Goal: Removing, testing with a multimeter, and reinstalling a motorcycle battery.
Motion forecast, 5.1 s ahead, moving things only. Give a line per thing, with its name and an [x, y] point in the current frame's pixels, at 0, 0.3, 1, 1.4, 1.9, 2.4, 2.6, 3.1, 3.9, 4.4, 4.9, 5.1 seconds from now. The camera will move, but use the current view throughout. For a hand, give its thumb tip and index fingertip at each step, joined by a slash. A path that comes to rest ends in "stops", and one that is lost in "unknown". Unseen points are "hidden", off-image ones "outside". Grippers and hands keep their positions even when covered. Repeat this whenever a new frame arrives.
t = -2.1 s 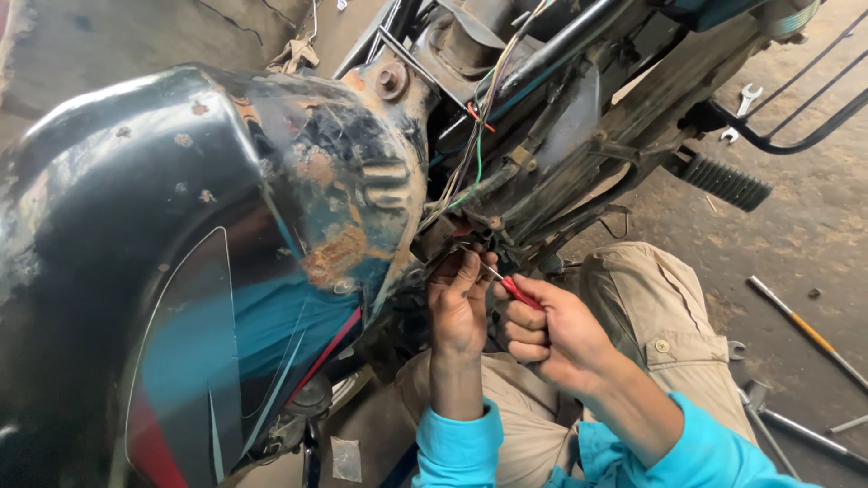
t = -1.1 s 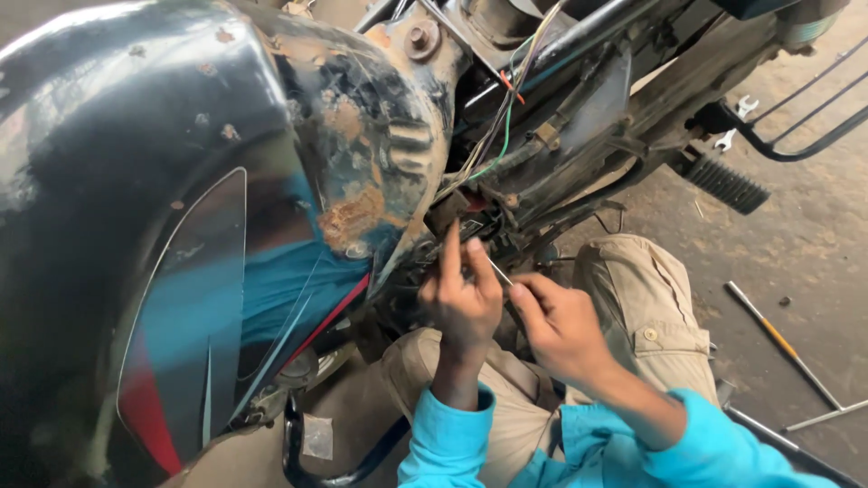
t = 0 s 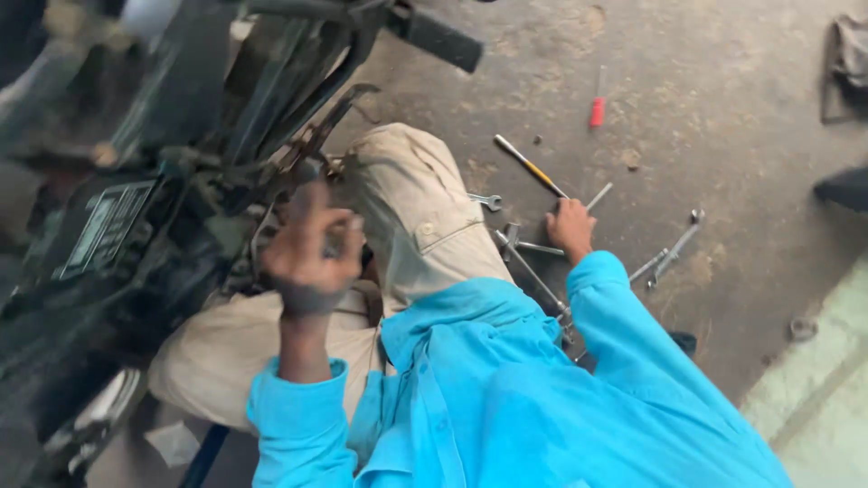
T-handle socket wrench with yellow sleeve: [542, 178] [536, 173] [234, 365] [152, 392] outside outside outside outside outside hidden hidden hidden
left hand: [350, 218]/[311, 184] [352, 223]/[328, 195] [234, 240]/[176, 221] [203, 223]/[134, 183] [168, 230]/[169, 194] [170, 232]/[174, 199] [169, 228]/[176, 197] [178, 225]/[183, 197] [137, 302]/[134, 269] [128, 309]/[126, 271] [102, 322]/[110, 287] [102, 318]/[111, 286]
right hand: [549, 213]/[565, 201] [564, 200]/[572, 196] [455, 310]/[409, 276] [398, 302]/[381, 277] [362, 375]/[346, 331] [368, 388]/[357, 322] [375, 393]/[368, 311] [391, 378]/[389, 296] [348, 391]/[300, 389] [348, 402]/[293, 394] [320, 462]/[264, 416] [322, 472]/[270, 410]

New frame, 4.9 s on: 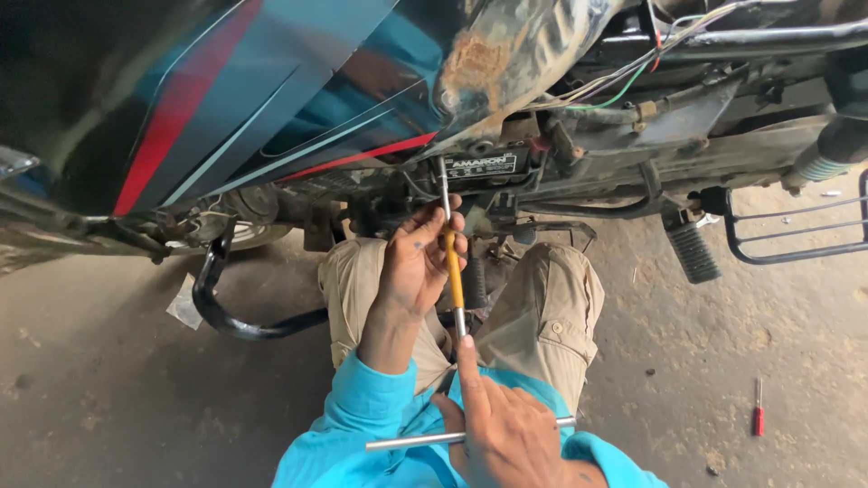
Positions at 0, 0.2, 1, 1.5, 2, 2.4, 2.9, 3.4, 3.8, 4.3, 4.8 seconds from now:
T-handle socket wrench with yellow sleeve: [454, 278] [470, 269] [534, 320] [673, 418] [652, 407] [652, 407] [652, 407] hidden hidden hidden hidden
left hand: [435, 209]/[456, 198] [436, 207]/[456, 198] [458, 234]/[472, 229] [482, 248]/[465, 231] [477, 271]/[462, 249] [402, 274]/[395, 254] [406, 271]/[401, 252] outside outside outside unknown
right hand: [443, 400]/[471, 335] [435, 409]/[473, 336] [533, 424]/[532, 380] [634, 445]/[653, 428] [597, 374]/[622, 365] [535, 288]/[538, 267] [447, 321]/[453, 314] outside outside outside unknown

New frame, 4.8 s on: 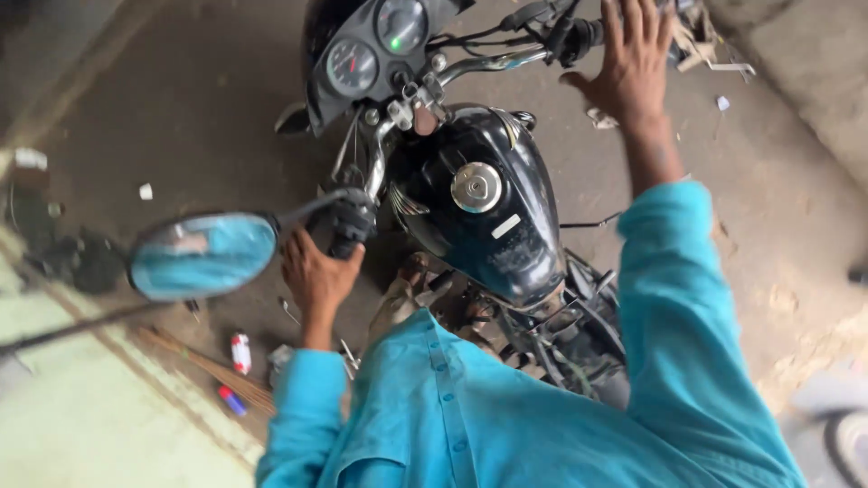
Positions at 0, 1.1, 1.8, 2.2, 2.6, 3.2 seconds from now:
right hand: [566, 80]/[607, 17] [574, 80]/[597, 31] [565, 84]/[593, 23] [566, 85]/[595, 26] [571, 82]/[599, 28] [523, 298]/[563, 267]

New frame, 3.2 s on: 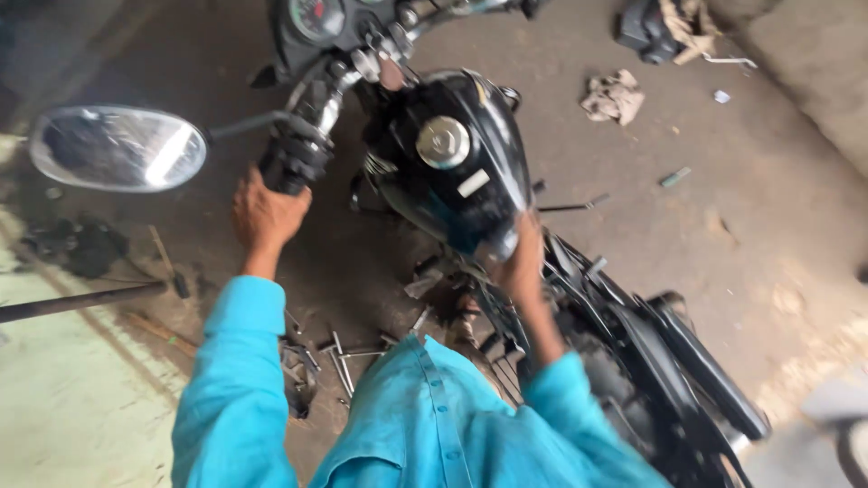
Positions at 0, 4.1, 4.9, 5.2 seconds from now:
motorcycle handlebar with mirrors: [378, 54] [329, 38] [359, 34] [360, 43]
right hand: [484, 253]/[520, 216] outside outside outside

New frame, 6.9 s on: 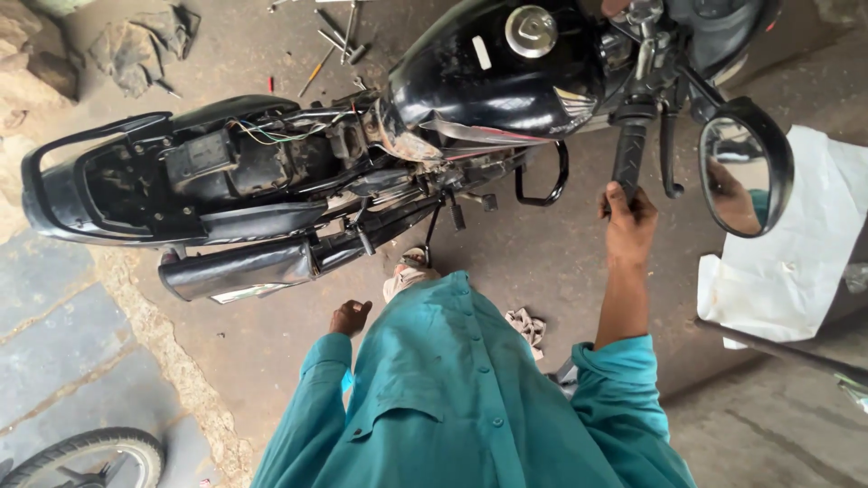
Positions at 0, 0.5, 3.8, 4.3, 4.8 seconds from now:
motorcycle handlebar with mirrors: [644, 19] outside hidden hidden hidden
right hand: [613, 183]/[610, 193] [652, 186]/[613, 180] outside outside outside

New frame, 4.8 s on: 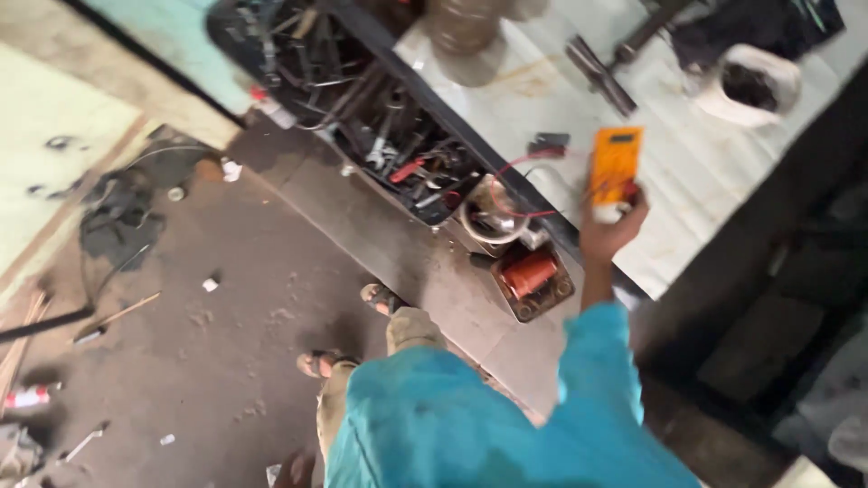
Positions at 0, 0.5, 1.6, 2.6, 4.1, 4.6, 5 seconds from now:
yellow multimeter with test leads: [614, 168] outside outside outside outside outside outside
right hand: [588, 193]/[636, 186] outside outside outside outside outside outside

